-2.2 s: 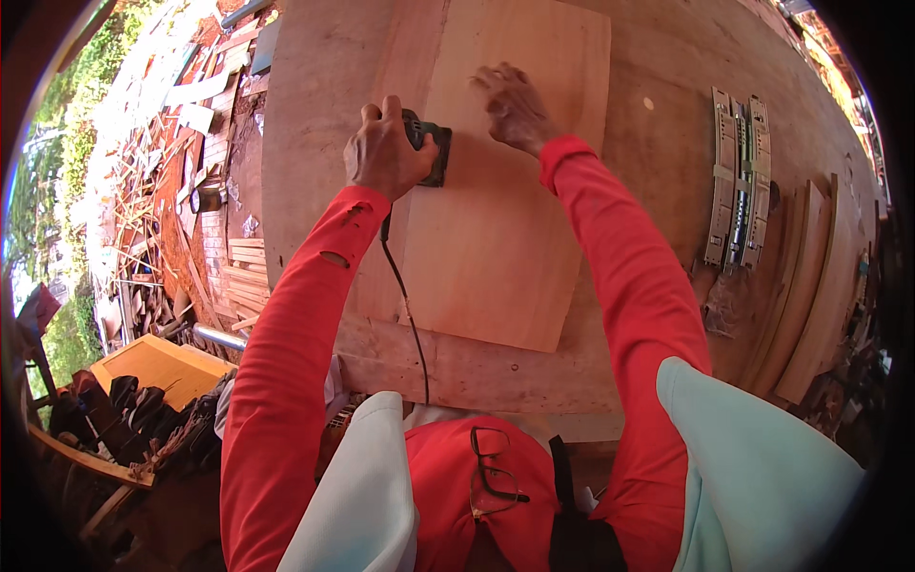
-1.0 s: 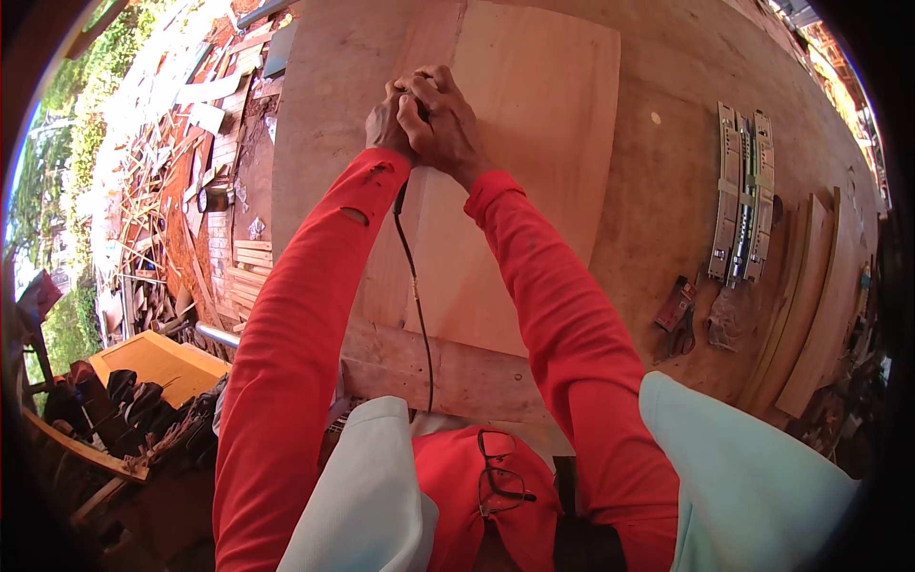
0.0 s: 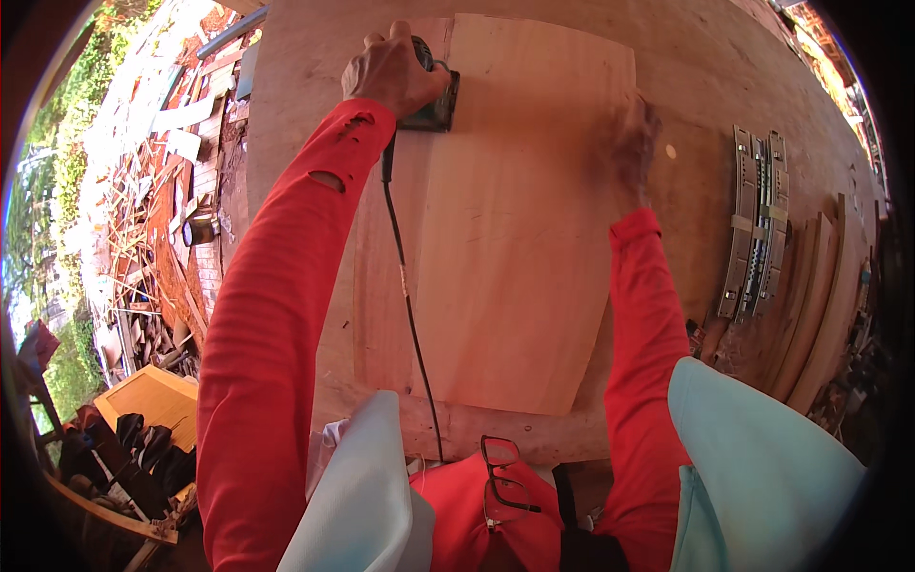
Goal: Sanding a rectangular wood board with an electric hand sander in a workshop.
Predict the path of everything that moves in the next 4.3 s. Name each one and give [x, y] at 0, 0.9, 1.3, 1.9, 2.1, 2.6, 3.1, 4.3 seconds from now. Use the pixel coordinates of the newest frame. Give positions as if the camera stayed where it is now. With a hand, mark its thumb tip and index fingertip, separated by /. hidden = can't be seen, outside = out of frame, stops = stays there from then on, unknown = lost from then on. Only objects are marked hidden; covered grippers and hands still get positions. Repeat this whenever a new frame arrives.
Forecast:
green electric hand sander: [426, 90] [423, 80] [420, 52] [433, 27] [417, 28] [419, 25] [405, 26] [420, 26]
left hand: [436, 67]/[398, 40] [437, 58]/[398, 26] [436, 27]/[397, 2] [448, 0]/outside outside outside outside outside
right hand: [608, 115]/[624, 92] [605, 150]/[630, 127] unknown

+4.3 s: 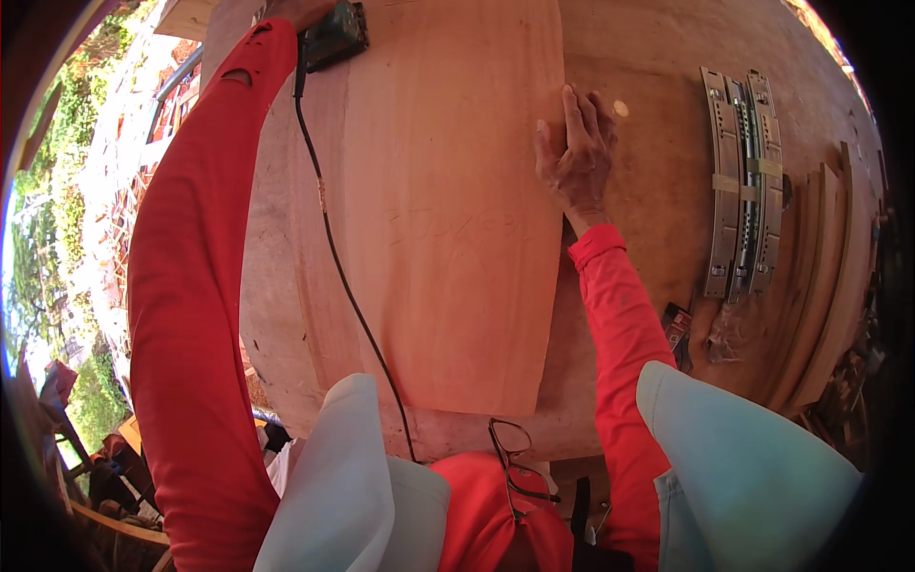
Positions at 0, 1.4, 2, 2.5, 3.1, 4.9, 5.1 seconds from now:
green electric hand sander: [332, 31] [344, 35] [354, 58] [326, 71] [340, 45] [347, 48] [340, 71]
left hand: outside outside [367, 33]/[329, 23] [336, 44]/[301, 35] outside [369, 1]/outside [347, 35]/[323, 22]

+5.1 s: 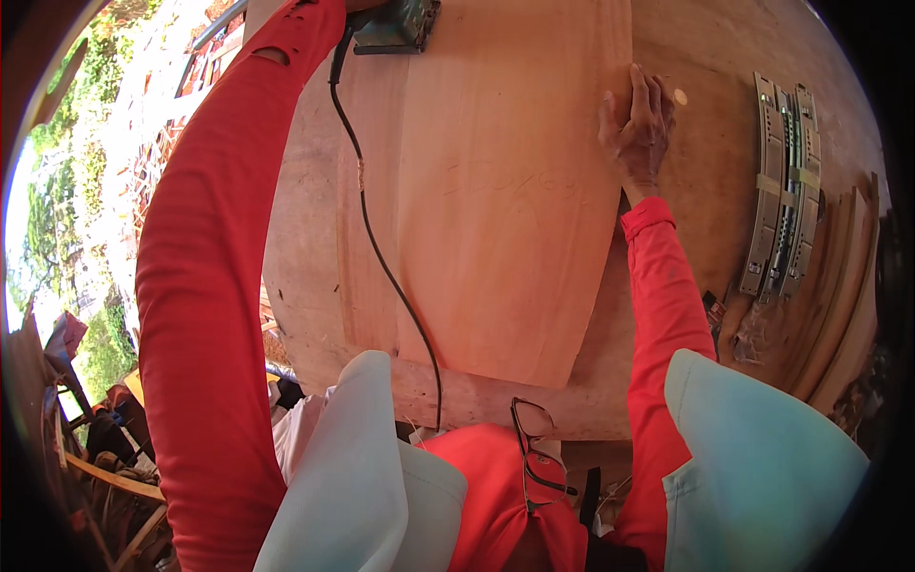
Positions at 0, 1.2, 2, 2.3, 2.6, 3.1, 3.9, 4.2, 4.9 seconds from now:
green electric hand sander: [395, 23] [399, 167] [411, 23] outside outside [435, 9] [417, 83] [407, 115] [405, 257]
left hand: outside [397, 151]/[365, 124] outside outside outside outside [417, 60]/[383, 39] [407, 95]/[369, 71] [406, 243]/[369, 222]

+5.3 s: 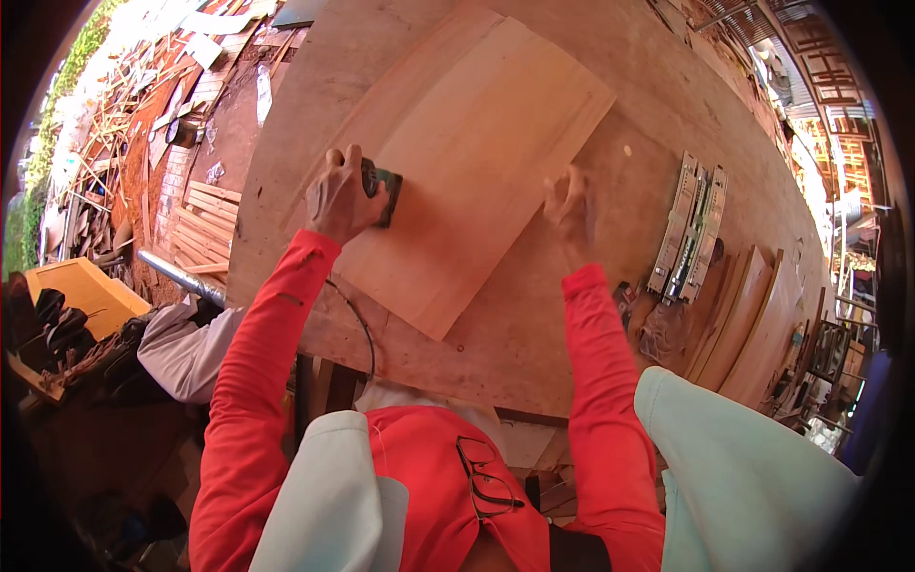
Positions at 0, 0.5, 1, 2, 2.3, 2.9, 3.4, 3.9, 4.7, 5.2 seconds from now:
green electric hand sander: [375, 192] [375, 156] [284, 175] [456, 135] [485, 120] [547, 107] [488, 105] [512, 101] [519, 109] [508, 114]
rectangular wood board: [455, 164] [448, 168] [404, 155] [424, 188] [441, 189] stops
left hand: [379, 184]/[357, 162] [379, 145]/[361, 118] [282, 157]/[253, 145] [469, 123]/[445, 91] [499, 110]/[481, 75] [566, 96]/[551, 59] [508, 93]/[486, 58] [532, 84]/[514, 47] [540, 97]/[522, 56] [529, 103]/[515, 63]
right hand: [547, 180]/[567, 170] [477, 341]/[446, 307] [397, 267]/[394, 233] [548, 235]/[581, 214] [537, 249]/[558, 232] [543, 277]/[559, 273] [535, 277]/[557, 271] [534, 275]/[556, 269] [536, 278]/[555, 273] [556, 237]/[567, 231]

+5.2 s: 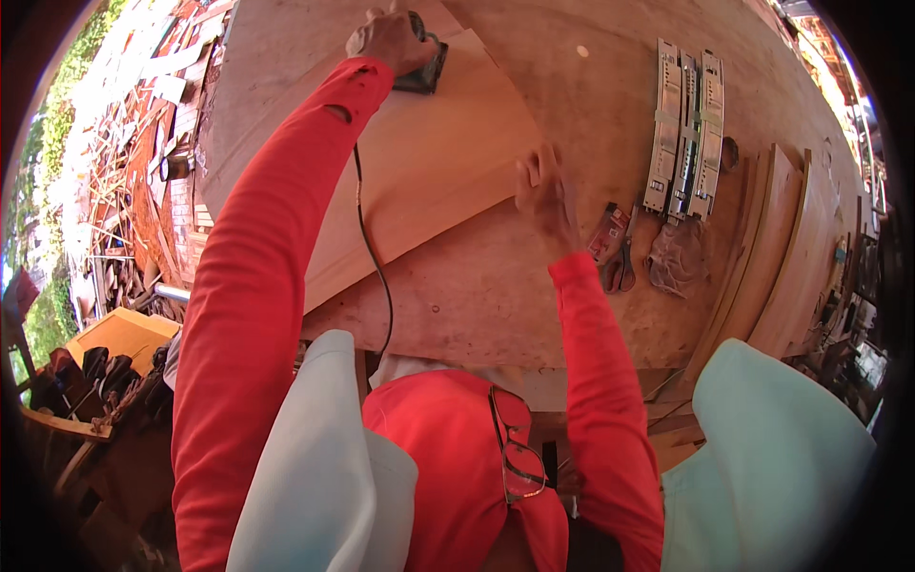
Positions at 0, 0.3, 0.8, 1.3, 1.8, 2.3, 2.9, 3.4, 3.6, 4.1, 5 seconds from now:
green electric hand sander: [417, 59] [355, 102] [363, 90] [388, 71] [326, 112] [327, 120] [406, 62] [330, 118] [333, 114] [388, 68] [416, 105]
left hand: [433, 40]/[408, 5] [357, 87]/[328, 65] [367, 73]/[340, 53] [394, 51]/[367, 28] [323, 99]/[299, 85] [327, 107]/[301, 91] [413, 44]/[391, 11] [330, 103]/[301, 84] [333, 96]/[303, 79] [406, 45]/[378, 18] [421, 92]/[393, 64]
right hand: [517, 172]/[528, 162] [460, 68]/[449, 38] [476, 76]/[457, 54] [472, 83]/[456, 53] [422, 107]/[398, 77] [417, 115]/[393, 91] [582, 173]/[592, 174] [532, 230]/[556, 200] stops

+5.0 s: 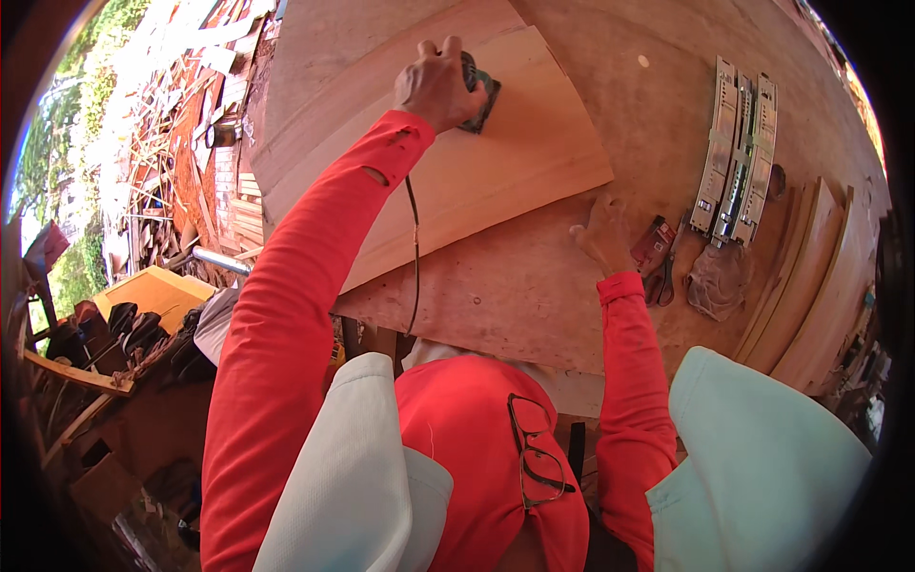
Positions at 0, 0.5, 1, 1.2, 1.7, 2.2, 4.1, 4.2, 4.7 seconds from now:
green electric hand sander: [473, 96] [512, 25] [454, 35] [463, 21] [488, 5] [443, 37] [353, 115] [343, 121] [290, 174]
left hand: [479, 83]/[452, 52] [533, 4]/outside [464, 16]/outside outside outside [452, 16]/outside [353, 96]/[339, 75] [343, 97]/[312, 92] [281, 159]/[256, 159]
right hand: [575, 229]/[601, 204] [573, 230]/[601, 208] [578, 228]/[603, 207] [578, 230]/[601, 212] [573, 231]/[598, 209] [574, 228]/[601, 206] [588, 229]/[616, 203] [590, 224]/[617, 199] [412, 169]/[407, 129]

